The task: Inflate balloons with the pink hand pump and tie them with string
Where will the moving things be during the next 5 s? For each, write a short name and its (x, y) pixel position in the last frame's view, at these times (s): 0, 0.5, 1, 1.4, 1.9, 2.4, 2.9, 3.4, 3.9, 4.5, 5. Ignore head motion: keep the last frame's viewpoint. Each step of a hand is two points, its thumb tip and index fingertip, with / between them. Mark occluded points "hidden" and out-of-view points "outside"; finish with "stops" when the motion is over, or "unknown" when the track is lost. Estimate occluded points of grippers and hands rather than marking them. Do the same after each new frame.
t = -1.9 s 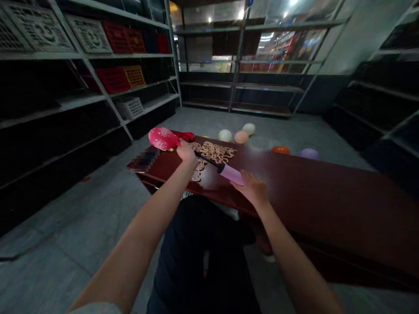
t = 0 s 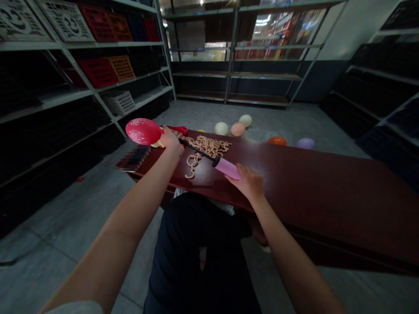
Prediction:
red balloon with white print: (143, 132) (177, 121) (171, 142) (144, 138) (162, 120) (177, 136) (139, 137) (160, 122) (180, 130) (137, 137) (155, 112)
pink hand pump: (221, 164) (231, 158) (224, 165) (219, 166) (228, 159) (226, 162) (218, 167) (228, 160) (228, 161) (219, 167) (229, 159)
left hand: (165, 124)/(170, 133) (200, 121)/(207, 132) (191, 137)/(198, 145) (168, 131)/(171, 138) (183, 115)/(191, 128) (200, 131)/(207, 143) (165, 131)/(170, 137) (181, 119)/(189, 127) (204, 129)/(210, 140) (164, 130)/(169, 137) (182, 111)/(190, 123)

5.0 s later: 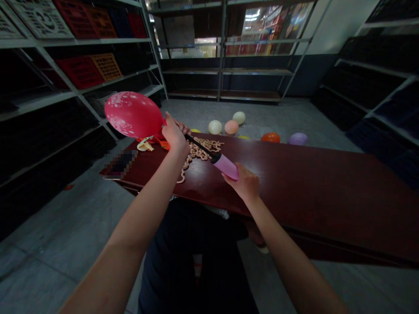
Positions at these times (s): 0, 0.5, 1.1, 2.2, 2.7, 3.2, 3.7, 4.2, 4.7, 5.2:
red balloon with white print: (134, 115) (165, 144) (155, 156) (165, 157) (149, 158) (152, 158) (165, 147) (117, 137) (139, 114) (164, 140)
pink hand pump: (221, 161) (220, 165) (232, 172) (227, 165) (222, 164) (228, 163) (223, 164) (213, 167) (221, 162) (217, 166)
left hand: (166, 112)/(175, 125) (190, 137)/(197, 147) (176, 142)/(182, 150) (190, 145)/(199, 154) (174, 141)/(183, 152) (172, 143)/(182, 151) (188, 139)/(197, 150) (152, 128)/(158, 136) (171, 107)/(181, 124) (191, 135)/(195, 145)
right hand: (225, 173)/(233, 166) (223, 173)/(232, 167) (243, 182)/(251, 173) (231, 171)/(238, 163) (231, 172)/(238, 161) (239, 169)/(244, 160) (229, 171)/(236, 162) (221, 177)/(229, 168) (225, 174)/(234, 169) (222, 176)/(231, 169)

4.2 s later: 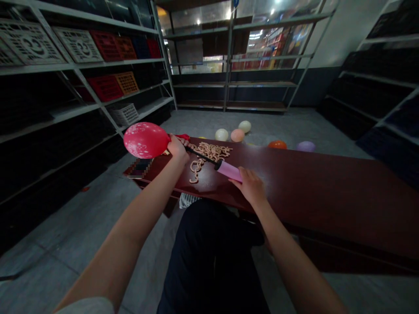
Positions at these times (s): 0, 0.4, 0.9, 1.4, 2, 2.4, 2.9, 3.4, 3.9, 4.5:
red balloon with white print: (146, 140) (166, 122) (182, 143) (151, 145) (164, 117) (180, 139) (147, 135) (160, 119) (181, 141) (140, 134)
pink hand pump: (224, 167) (231, 163) (228, 167) (220, 171) (231, 164) (228, 167) (221, 171) (231, 164) (228, 166) (221, 171)
left hand: (173, 133)/(178, 140) (190, 116)/(197, 130) (205, 140)/(209, 149) (177, 140)/(178, 145) (192, 116)/(198, 128) (204, 138)/(209, 146) (176, 136)/(178, 141) (189, 116)/(196, 128) (205, 138)/(209, 146) (167, 128)/(172, 136)

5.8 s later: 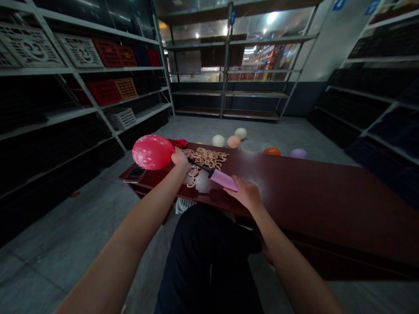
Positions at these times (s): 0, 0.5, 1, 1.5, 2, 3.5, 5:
red balloon with white print: (153, 152) (144, 117) (187, 134) (153, 149) (128, 127) (134, 132) (137, 132)
pink hand pump: (218, 176) (223, 170) (232, 168) (218, 175) stops
left hand: (178, 146)/(180, 150) (174, 121)/(181, 132) (213, 133)/(218, 145) (180, 144)/(184, 150) (165, 123)/(172, 136) (166, 131)/(170, 138) (168, 132)/(172, 139)
right hand: (226, 187)/(230, 177) (229, 183)/(234, 175) (233, 180)/(238, 175) (226, 186)/(230, 179) stops

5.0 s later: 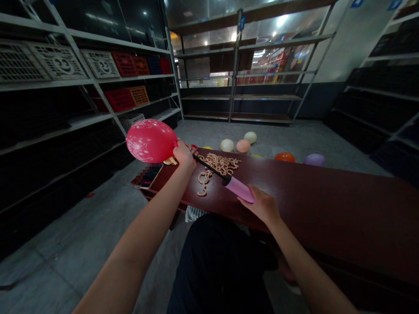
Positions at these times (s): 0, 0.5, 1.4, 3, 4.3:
red balloon with white print: (152, 140) (194, 137) (143, 152) (145, 159) (165, 147)
pink hand pump: (232, 183) (243, 180) (228, 185) (227, 186) (229, 182)
left hand: (180, 140)/(185, 147) (220, 148)/(224, 155) (182, 148)/(180, 153) (184, 153)/(183, 159) (192, 152)/(192, 157)

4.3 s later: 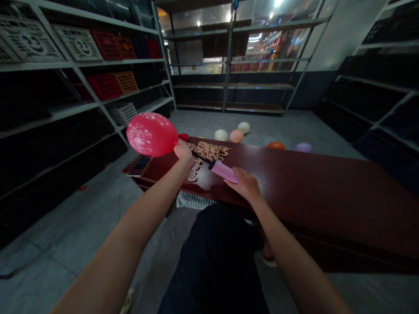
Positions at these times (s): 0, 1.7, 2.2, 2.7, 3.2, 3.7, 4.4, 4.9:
red balloon with white print: (153, 134) (126, 123) (180, 120) (157, 127) (131, 135) (182, 99) (142, 126) (152, 131)
pink hand pump: (218, 167) (218, 169) (230, 163) (223, 167) (217, 168) (234, 162) (219, 167) (225, 164)
left hand: (181, 139)/(181, 144) (173, 131)/(173, 137) (205, 128)/(209, 139) unknown
right hand: (226, 179)/(230, 171) (227, 180)/(231, 171) (232, 176)/(239, 169) (231, 179)/(233, 169) (229, 179)/(231, 172) (236, 175)/(241, 166) (229, 179)/(231, 171) (233, 176)/(236, 168)

